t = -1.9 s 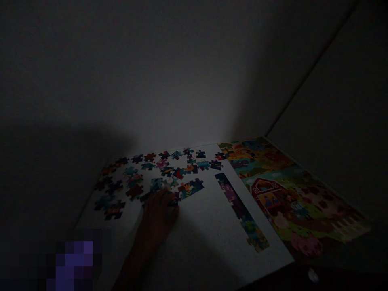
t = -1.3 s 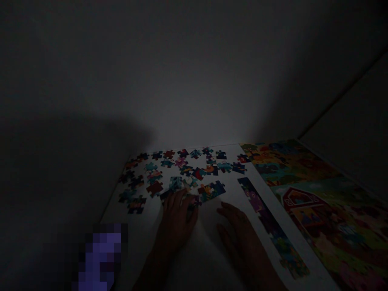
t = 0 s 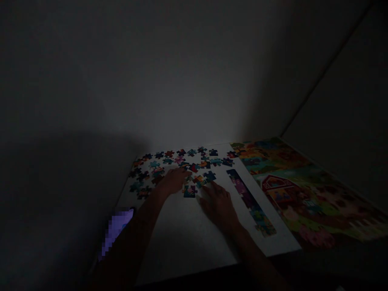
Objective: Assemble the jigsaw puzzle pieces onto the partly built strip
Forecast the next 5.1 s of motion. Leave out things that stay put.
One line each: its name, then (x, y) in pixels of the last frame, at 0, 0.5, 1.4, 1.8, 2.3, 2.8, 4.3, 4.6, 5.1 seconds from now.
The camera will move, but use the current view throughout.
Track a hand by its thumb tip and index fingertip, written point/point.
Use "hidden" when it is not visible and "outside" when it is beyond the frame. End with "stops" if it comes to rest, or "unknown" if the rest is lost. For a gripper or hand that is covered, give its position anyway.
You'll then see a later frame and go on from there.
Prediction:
pale green and white puzzle piece: (187, 176) (185, 175) (251, 225) (252, 223) (254, 226) (250, 228) stops
left hand: (181, 181)/(191, 175) (187, 179)/(183, 173) (252, 227)/(250, 230) (248, 226)/(249, 220) (253, 235)/(256, 225) (220, 227)/(220, 215) (194, 201)/(191, 187) (195, 193)/(188, 182) (194, 193)/(187, 182)
right hand: (202, 198)/(203, 186) (242, 255)/(234, 235) (265, 237)/(261, 217) (265, 241)/(261, 223) (266, 240)/(261, 227) (265, 240)/(259, 224) (248, 218)/(245, 210) stops

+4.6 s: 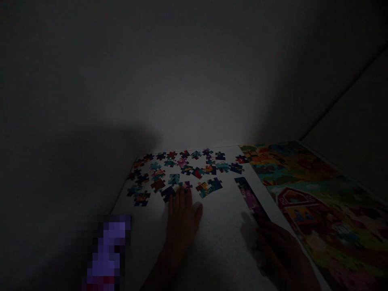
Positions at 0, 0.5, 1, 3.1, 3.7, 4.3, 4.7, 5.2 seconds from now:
teal blue puzzle piece: (170, 163) (170, 163) (170, 163) (169, 166) (168, 168) (207, 201) (247, 258) (249, 260)
left hand: (198, 204)/(190, 189) (196, 202)/(189, 189) (196, 204)/(191, 190) (167, 169)/(169, 162) (169, 171)/(168, 164) (201, 200)/(204, 197) (237, 251)/(244, 248) (239, 254)/(246, 250)
right hand: (261, 239)/(256, 229) (260, 238)/(255, 229) (261, 239)/(256, 229) (280, 241)/(275, 234) (274, 245)/(271, 235) (276, 239)/(271, 232) (278, 249)/(270, 241) (269, 250)/(263, 241)

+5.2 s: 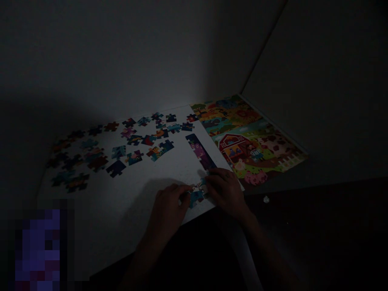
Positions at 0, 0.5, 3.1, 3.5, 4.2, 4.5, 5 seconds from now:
teal blue puzzle piece: (196, 196) (194, 195) (92, 147) stops

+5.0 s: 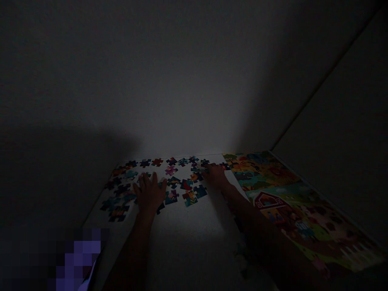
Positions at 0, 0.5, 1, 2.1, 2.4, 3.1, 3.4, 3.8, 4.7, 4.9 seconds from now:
purple, teal and white puzzle piece: (196, 167) (196, 167) (215, 238) (230, 258) (228, 257) (227, 262) stops
right hand: (202, 172)/(204, 168) (197, 168)/(199, 165) (244, 239)/(236, 231) (247, 263)/(243, 252) (247, 263)/(243, 252) (251, 271)/(247, 258) (253, 277)/(247, 260) (241, 261)/(237, 255) (241, 264)/(238, 259) (241, 262)/(238, 258)

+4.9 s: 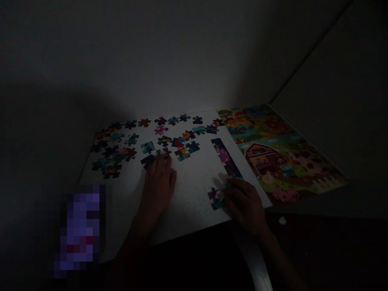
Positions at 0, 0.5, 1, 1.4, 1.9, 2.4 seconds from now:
pink, purple and teal puzzle piece: (163, 154) (192, 196) (196, 201) (203, 202) stops
left hand: (174, 174)/(171, 162) (183, 220)/(197, 201) (195, 205)/(197, 193) (207, 209)/(207, 194) (208, 211)/(212, 199) (201, 212)/(209, 204)

